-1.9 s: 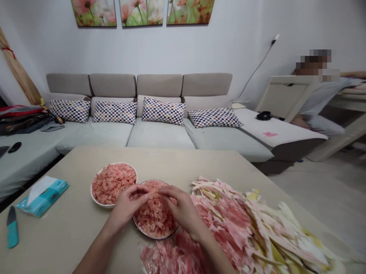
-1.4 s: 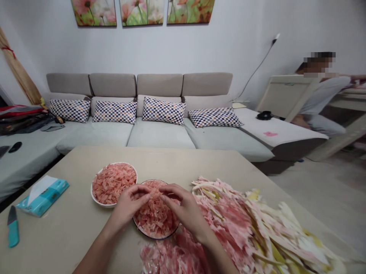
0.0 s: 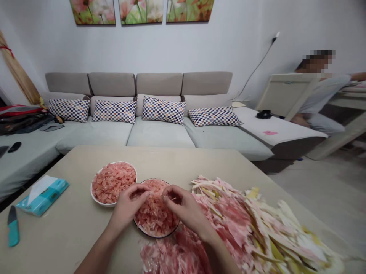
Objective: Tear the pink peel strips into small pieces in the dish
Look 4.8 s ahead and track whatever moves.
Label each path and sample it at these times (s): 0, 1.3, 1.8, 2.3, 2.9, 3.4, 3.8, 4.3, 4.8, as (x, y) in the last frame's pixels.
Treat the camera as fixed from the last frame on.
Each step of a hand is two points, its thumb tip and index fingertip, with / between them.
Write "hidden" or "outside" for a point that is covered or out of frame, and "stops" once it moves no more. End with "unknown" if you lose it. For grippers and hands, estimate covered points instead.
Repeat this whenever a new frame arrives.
small pink pomelo piece: hidden hidden (106, 168) (141, 190) (154, 197) (153, 195) (153, 196) (155, 190) (155, 192)
left hand: (149, 192)/(150, 191) (97, 170)/(101, 168) (109, 169)/(112, 167) (143, 191)/(144, 188) (154, 198)/(155, 196) (151, 193)/(153, 194) (151, 194)/(152, 195) (148, 194)/(153, 191) (148, 193)/(154, 192)
right hand: (165, 197)/(163, 200) (164, 197)/(156, 196) (167, 195)/(159, 193) (154, 197)/(152, 190) (155, 196)/(152, 195) (157, 195)/(154, 194) (155, 197)/(153, 198) (164, 188)/(162, 187) (161, 191)/(159, 191)

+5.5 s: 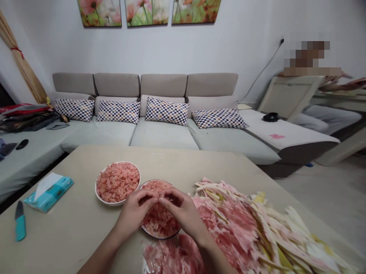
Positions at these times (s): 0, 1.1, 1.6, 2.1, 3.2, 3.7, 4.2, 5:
small pink pomelo piece: hidden hidden hidden hidden (112, 180) (158, 201) stops
left hand: (156, 198)/(159, 200) (151, 194)/(151, 197) unknown
right hand: (160, 197)/(159, 197) (166, 192)/(161, 187) (165, 193)/(159, 190) (165, 194)/(161, 193) (167, 196)/(161, 195) (160, 203)/(157, 196) (160, 200)/(157, 198) (159, 203)/(156, 200)

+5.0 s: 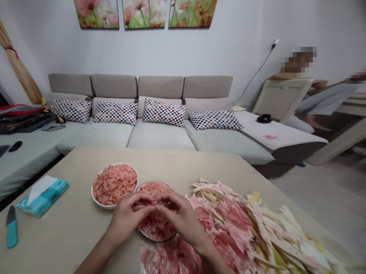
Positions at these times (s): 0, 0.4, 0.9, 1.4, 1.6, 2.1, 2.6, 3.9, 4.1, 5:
small pink pomelo piece: (155, 205) (156, 202) (157, 190) (154, 191) hidden hidden hidden hidden hidden hidden
small pink pomelo piece: hidden hidden hidden hidden hidden hidden (102, 184) (155, 203) (156, 203) (162, 194)
left hand: (153, 207)/(154, 202) (153, 204)/(153, 200) (148, 194)/(152, 191) (143, 191)/(149, 187) (119, 181)/(122, 180) (99, 189)/(102, 185) (103, 184)/(104, 184) (154, 205)/(153, 200) (153, 205)/(153, 200) (150, 197)/(156, 193)
right hand: (156, 205)/(153, 202) (158, 201)/(157, 201) (168, 191)/(165, 190) (168, 194)/(163, 193) (165, 196)/(160, 195) (163, 197)/(158, 189) (168, 195)/(162, 189) (156, 203)/(154, 204) (157, 203)/(155, 205) (171, 191)/(169, 191)

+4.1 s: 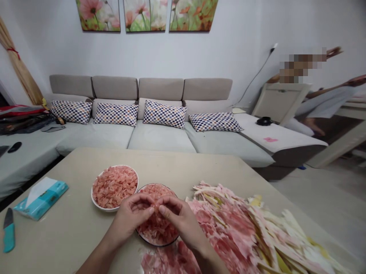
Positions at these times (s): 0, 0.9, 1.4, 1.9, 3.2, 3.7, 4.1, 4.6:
small pink pomelo piece: (157, 206) (163, 197) (156, 208) (153, 207) (154, 209) (155, 206) (157, 199) (157, 199)
left hand: (154, 208)/(154, 204) (150, 200)/(157, 196) (155, 208)/(157, 203) (152, 207)/(152, 203) (154, 207)/(152, 204) (154, 206)/(154, 202) (150, 203)/(151, 198) (151, 200)/(155, 198)
right hand: (158, 206)/(157, 208) (173, 194)/(170, 194) (157, 206)/(154, 207) (155, 207)/(151, 204) (156, 211)/(154, 203) (160, 210)/(152, 202) (166, 199)/(160, 195) (166, 199)/(160, 196)

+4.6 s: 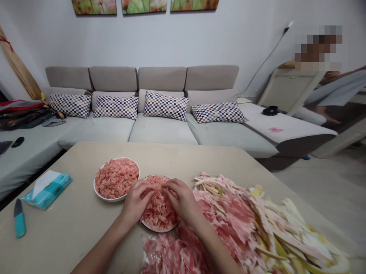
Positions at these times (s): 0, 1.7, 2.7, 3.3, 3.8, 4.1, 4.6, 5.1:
small pink pomelo piece: hidden hidden hidden (96, 180) (155, 217) (157, 224) (157, 224) (159, 218)
left hand: (152, 191)/(156, 189) (139, 232)/(145, 236) (105, 192)/(106, 188) (98, 181)/(98, 180) (151, 220)/(154, 216) (156, 226)/(156, 217) (157, 226)/(157, 220) (152, 221)/(156, 221)
right hand: (167, 189)/(161, 187) (175, 189)/(168, 188) (175, 191)/(168, 183) (170, 195)/(162, 190) (156, 219)/(153, 213) (158, 221)/(156, 221) (157, 223)/(156, 223) (167, 214)/(164, 214)

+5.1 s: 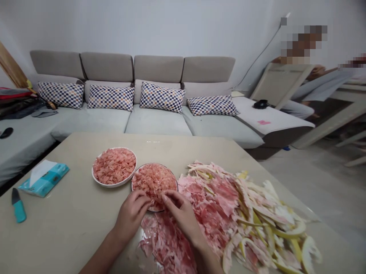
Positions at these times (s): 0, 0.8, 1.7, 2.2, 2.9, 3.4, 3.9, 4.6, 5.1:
small pink pomelo piece: hidden hidden hidden hidden hidden hidden (96, 166) (128, 184) (152, 202)
left hand: (149, 202)/(153, 202) (153, 205)/(152, 202) (152, 205)/(151, 203) (145, 200)/(151, 198) (142, 196)/(146, 195) (109, 171)/(111, 167) (97, 168)/(97, 166) (127, 187)/(123, 187) (148, 202)/(150, 198)
right hand: (163, 195)/(161, 195) (156, 201)/(154, 202) (158, 201)/(155, 204) (161, 202)/(159, 200) (162, 204)/(158, 206) (160, 206)/(158, 210) (162, 204)/(157, 205) (159, 204)/(156, 197) (157, 203)/(154, 200)

